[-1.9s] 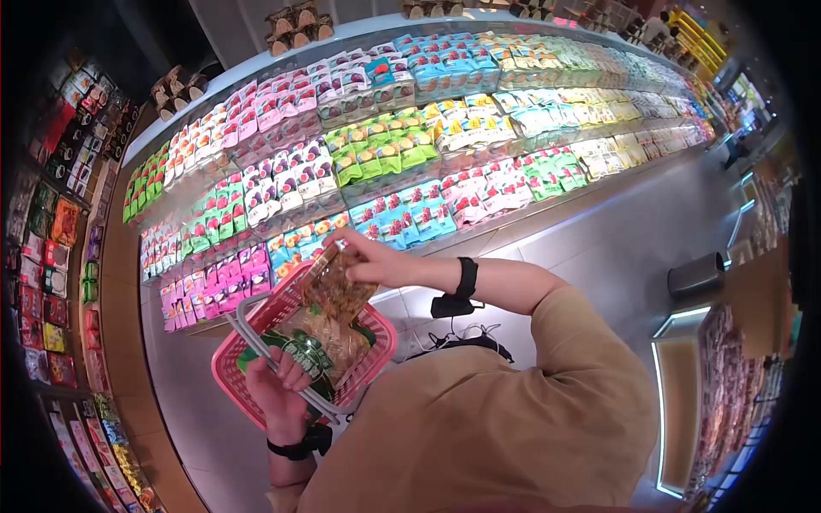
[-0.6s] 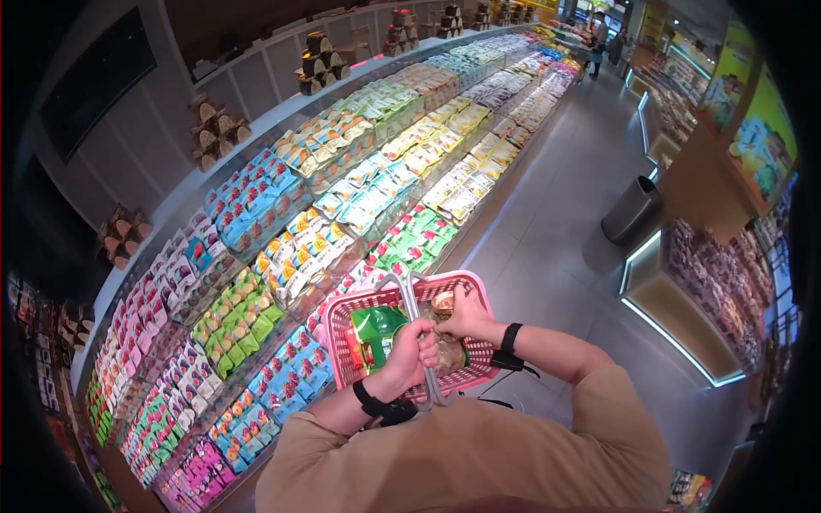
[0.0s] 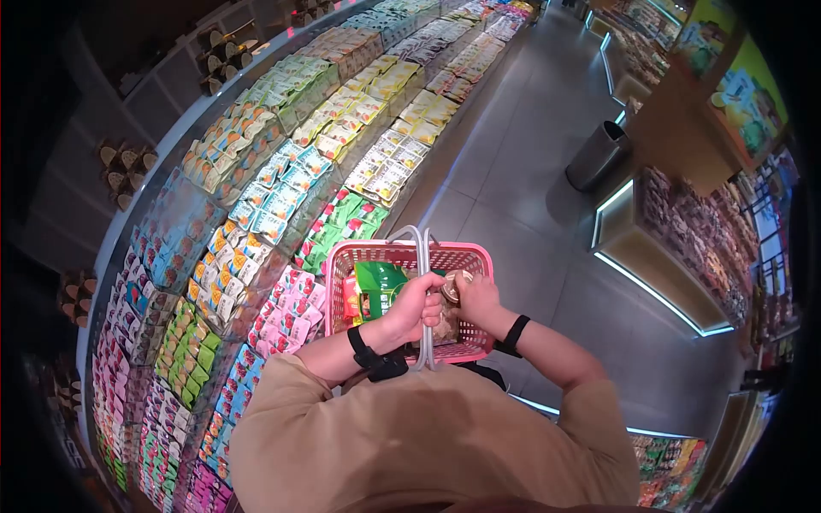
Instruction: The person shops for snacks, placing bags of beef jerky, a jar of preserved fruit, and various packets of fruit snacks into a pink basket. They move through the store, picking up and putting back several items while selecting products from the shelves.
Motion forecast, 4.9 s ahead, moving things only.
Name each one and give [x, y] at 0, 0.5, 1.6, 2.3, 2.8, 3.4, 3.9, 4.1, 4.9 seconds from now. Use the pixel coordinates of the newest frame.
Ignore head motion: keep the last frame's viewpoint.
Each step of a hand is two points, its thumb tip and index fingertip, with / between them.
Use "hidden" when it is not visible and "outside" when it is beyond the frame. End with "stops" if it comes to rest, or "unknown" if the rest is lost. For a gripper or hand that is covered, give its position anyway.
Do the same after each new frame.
pink shopping basket: [408, 303] [513, 198] [557, 102] [547, 70] [532, 58] [542, 50] [541, 52] [541, 65] [586, 146]
clear jar with gold lid: [453, 292] [510, 218] [572, 111] [561, 74] [545, 61] [552, 51] [542, 44] [534, 53] [564, 132]
left hand: [441, 279]/[432, 290] [510, 186]/[506, 197] [553, 90]/[550, 91] [539, 59]/[539, 61] [527, 51]/[526, 53] [537, 46]/[537, 47] [534, 48]/[539, 52] [531, 57]/[538, 61] [573, 145]/[579, 145]
right hand: [454, 315]/[462, 276] [517, 235]/[518, 211] [593, 274]/[594, 284] [623, 164]/[623, 170] [610, 187]/[613, 193] [605, 153]/[605, 154] [582, 95]/[581, 95] [567, 90]/[565, 89] [485, 101]/[483, 101]

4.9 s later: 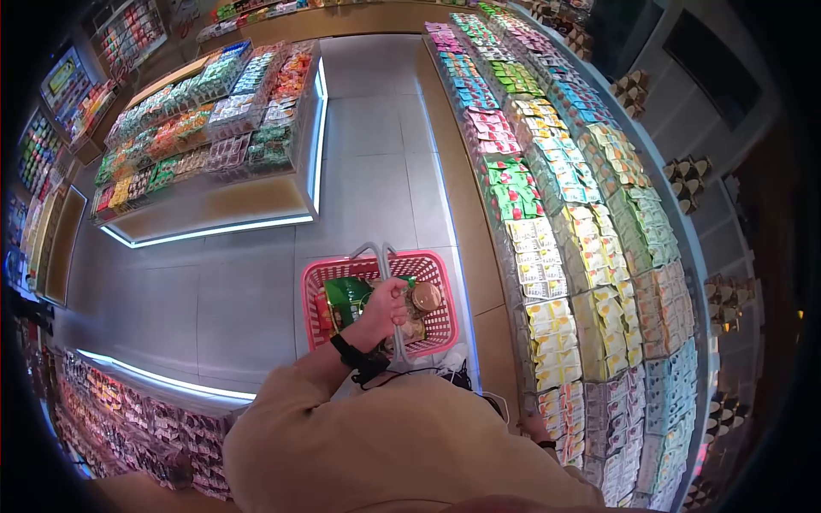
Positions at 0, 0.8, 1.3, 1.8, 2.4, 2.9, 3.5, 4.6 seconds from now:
pink shopping basket: [380, 308] [382, 151] [358, 85] [349, 45] [319, 41] [318, 45] [330, 54] [338, 77]
clear jar with gold lid: [425, 299] [408, 141] [379, 80] [360, 42] [323, 38] [312, 45] [320, 59] [325, 81]
left hand: [404, 282]/[393, 294] [365, 137]/[364, 146] [350, 77]/[348, 82] [333, 40]/[336, 43] [309, 41]/[314, 41] [314, 45]/[320, 42] [333, 52]/[341, 48] [345, 74]/[353, 69]
right hand: [519, 421]/[521, 421] [516, 202]/[514, 202] [488, 132]/[486, 134] [458, 80]/[458, 81] [403, 52]/[407, 52] [332, 52]/[329, 52] [300, 80]/[294, 82] [281, 116]/[275, 118]

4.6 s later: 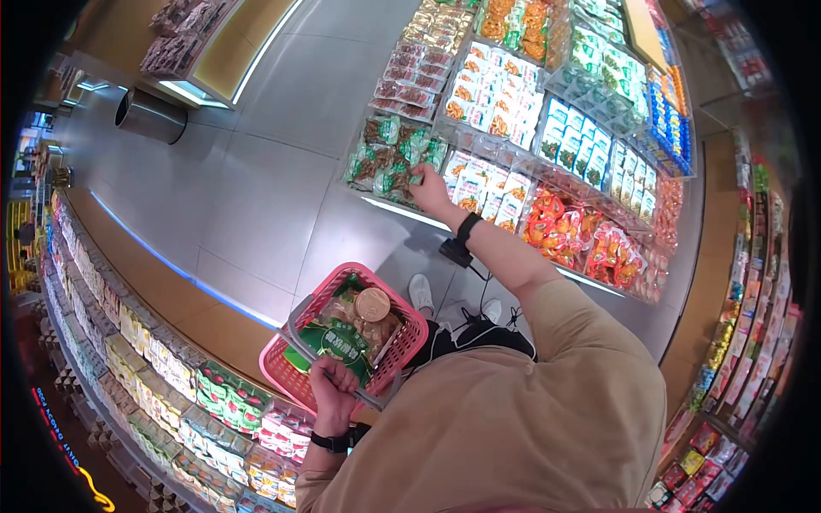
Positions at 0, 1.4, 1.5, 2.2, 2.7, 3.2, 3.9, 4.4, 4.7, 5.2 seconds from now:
pink shopping basket: [344, 339] [324, 268] [324, 267] [277, 259] [264, 249] [272, 243] [240, 261] [269, 242] [268, 246] [256, 265]
clear jar with gold lid: [372, 309] [344, 230] [344, 231] [306, 228] [297, 216] [304, 213] [272, 223] [310, 210] [313, 213] [281, 231]
small green snack packet: [417, 167] [417, 167] [417, 167] [422, 153] [330, 239] [333, 252] hidden hidden hidden hidden
small green snack packet: hidden hidden hidden hidden hidden [395, 175] [382, 174] [285, 250] [285, 245] hidden
left hand: [325, 356]/[327, 375] [269, 300]/[278, 324] [268, 295]/[277, 319] [240, 271]/[240, 292] [240, 252]/[238, 273] [238, 251]/[238, 271] [228, 265]/[227, 284] [258, 248]/[254, 267] [261, 249]/[256, 269] [226, 279]/[229, 299]
right hand: [411, 187]/[417, 174] [420, 172]/[423, 159] [422, 170]/[423, 153] [422, 156]/[426, 149] [319, 230]/[319, 219] [334, 234]/[333, 231] [401, 189]/[403, 173] [307, 268]/[300, 256] [313, 269]/[298, 252] [400, 163]/[404, 151]

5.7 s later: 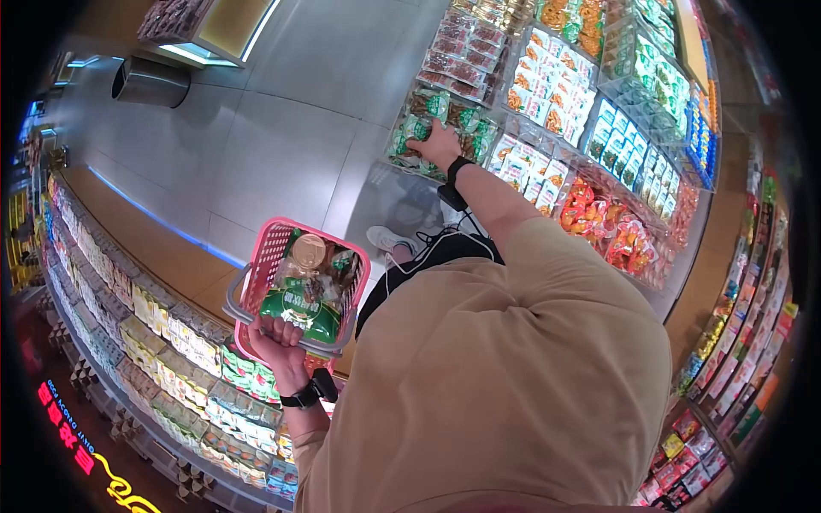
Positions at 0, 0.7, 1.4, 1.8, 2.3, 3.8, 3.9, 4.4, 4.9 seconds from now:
pink shopping basket: [301, 292] [234, 261] [166, 126] [164, 83] [153, 52] [206, 49] [211, 44] [228, 6] outside
clear jar with gold lid: [308, 255] [255, 227] [194, 98] [194, 58] [175, 33] [206, 44] [207, 42] [217, 10] outside
small green snack packet: [421, 133] [392, 142] hidden [101, 54] hidden hidden hidden hidden hidden
left hand: [257, 315]/[267, 335] [195, 266]/[200, 285] [149, 129]/[147, 147] [154, 78]/[148, 93] [151, 44]/[145, 57] [194, 55]/[197, 61] [199, 52]/[200, 60] [216, 9]/[205, 21] outside
right hand: [411, 146]/[437, 123] [434, 153]/[440, 144] [262, 49]/[277, 42] [200, 94]/[209, 84] [209, 48]/[223, 36] outside outside outside outside

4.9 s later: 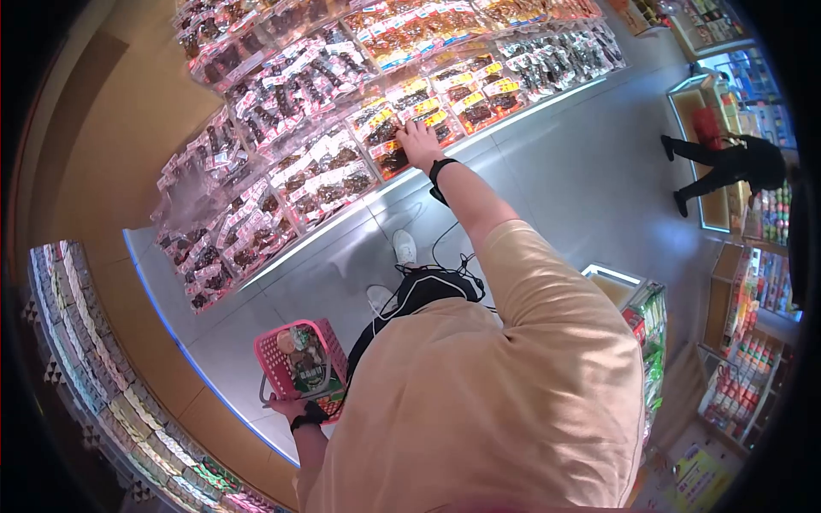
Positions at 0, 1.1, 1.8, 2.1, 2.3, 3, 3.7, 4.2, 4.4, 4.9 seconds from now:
pink shopping basket: [301, 367] [287, 374] [297, 366] [301, 360] [309, 349] [332, 337] [322, 384] [306, 450] [302, 469] [277, 471]
clear jar with gold lid: [287, 342] hidden [312, 339] [313, 327] [315, 313] [335, 302] [322, 346] [293, 426] [285, 447] [259, 453]
orange and yellow jerky packet: [395, 154] [303, 334] [324, 365] [326, 355] [334, 344] [360, 330] [353, 365] hidden hidden hidden
orange and yellow jerky packet: [439, 128] [439, 128] [439, 128] [439, 128] [439, 128] [432, 128] [348, 251] [319, 398] [311, 420] [283, 455]
left hand: [270, 394]/[280, 395] [261, 376]/[274, 389] [272, 373]/[285, 388] [274, 370]/[287, 383] [279, 367]/[293, 381] [300, 361]/[316, 372] [302, 388]/[318, 398] [296, 443]/[308, 452] [294, 464]/[306, 471] [274, 473]/[281, 478]
right hand: [409, 146]/[404, 138] [309, 340]/[298, 328] [331, 355]/[319, 338] [412, 192]/[410, 173] [439, 138]/[438, 115] [455, 142]/[449, 138] [356, 259]/[343, 240] [322, 413]/[312, 404] [312, 432]/[295, 428] [224, 372]/[224, 367]

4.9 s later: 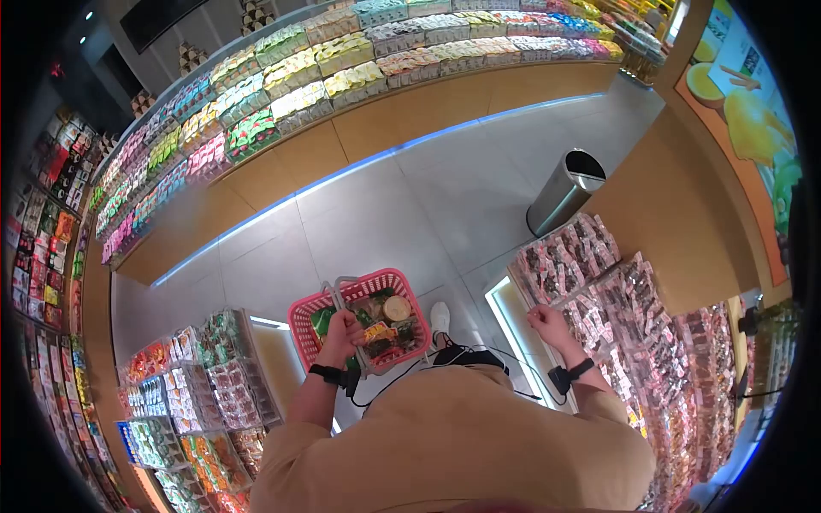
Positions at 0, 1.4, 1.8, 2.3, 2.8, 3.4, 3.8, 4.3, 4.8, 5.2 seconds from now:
pink shopping basket: [359, 323] [378, 133] [448, 89] [512, 74] [544, 69] [583, 68] [601, 79] [625, 96] [658, 118] [672, 135]
clear jar with gold lid: [396, 310] [396, 132] [465, 96] [524, 84] [551, 79] [591, 78] [608, 89] [629, 106] [661, 128] [673, 144]
orange and yellow jerky packet: [380, 336] [382, 142] [449, 98] [509, 79] [540, 72] [580, 70] [599, 82] [622, 96] [656, 118] [670, 134]
left hand: [353, 315]/[344, 324] [376, 120]/[375, 125] [448, 82]/[443, 83] [517, 69]/[510, 68] [553, 68]/[545, 65] [590, 62]/[584, 61] [608, 74]/[604, 75] [635, 96]/[631, 95] [669, 117]/[663, 113] [683, 138]/[679, 133]
right hand: [530, 318]/[532, 317] [492, 214]/[491, 225] [534, 186]/[529, 189] [539, 154]/[536, 162] [504, 124]/[497, 128] [598, 125]/[594, 129] [589, 117]/[584, 118] [582, 101]/[575, 101] [636, 136]/[632, 134] [624, 126]/[619, 125]

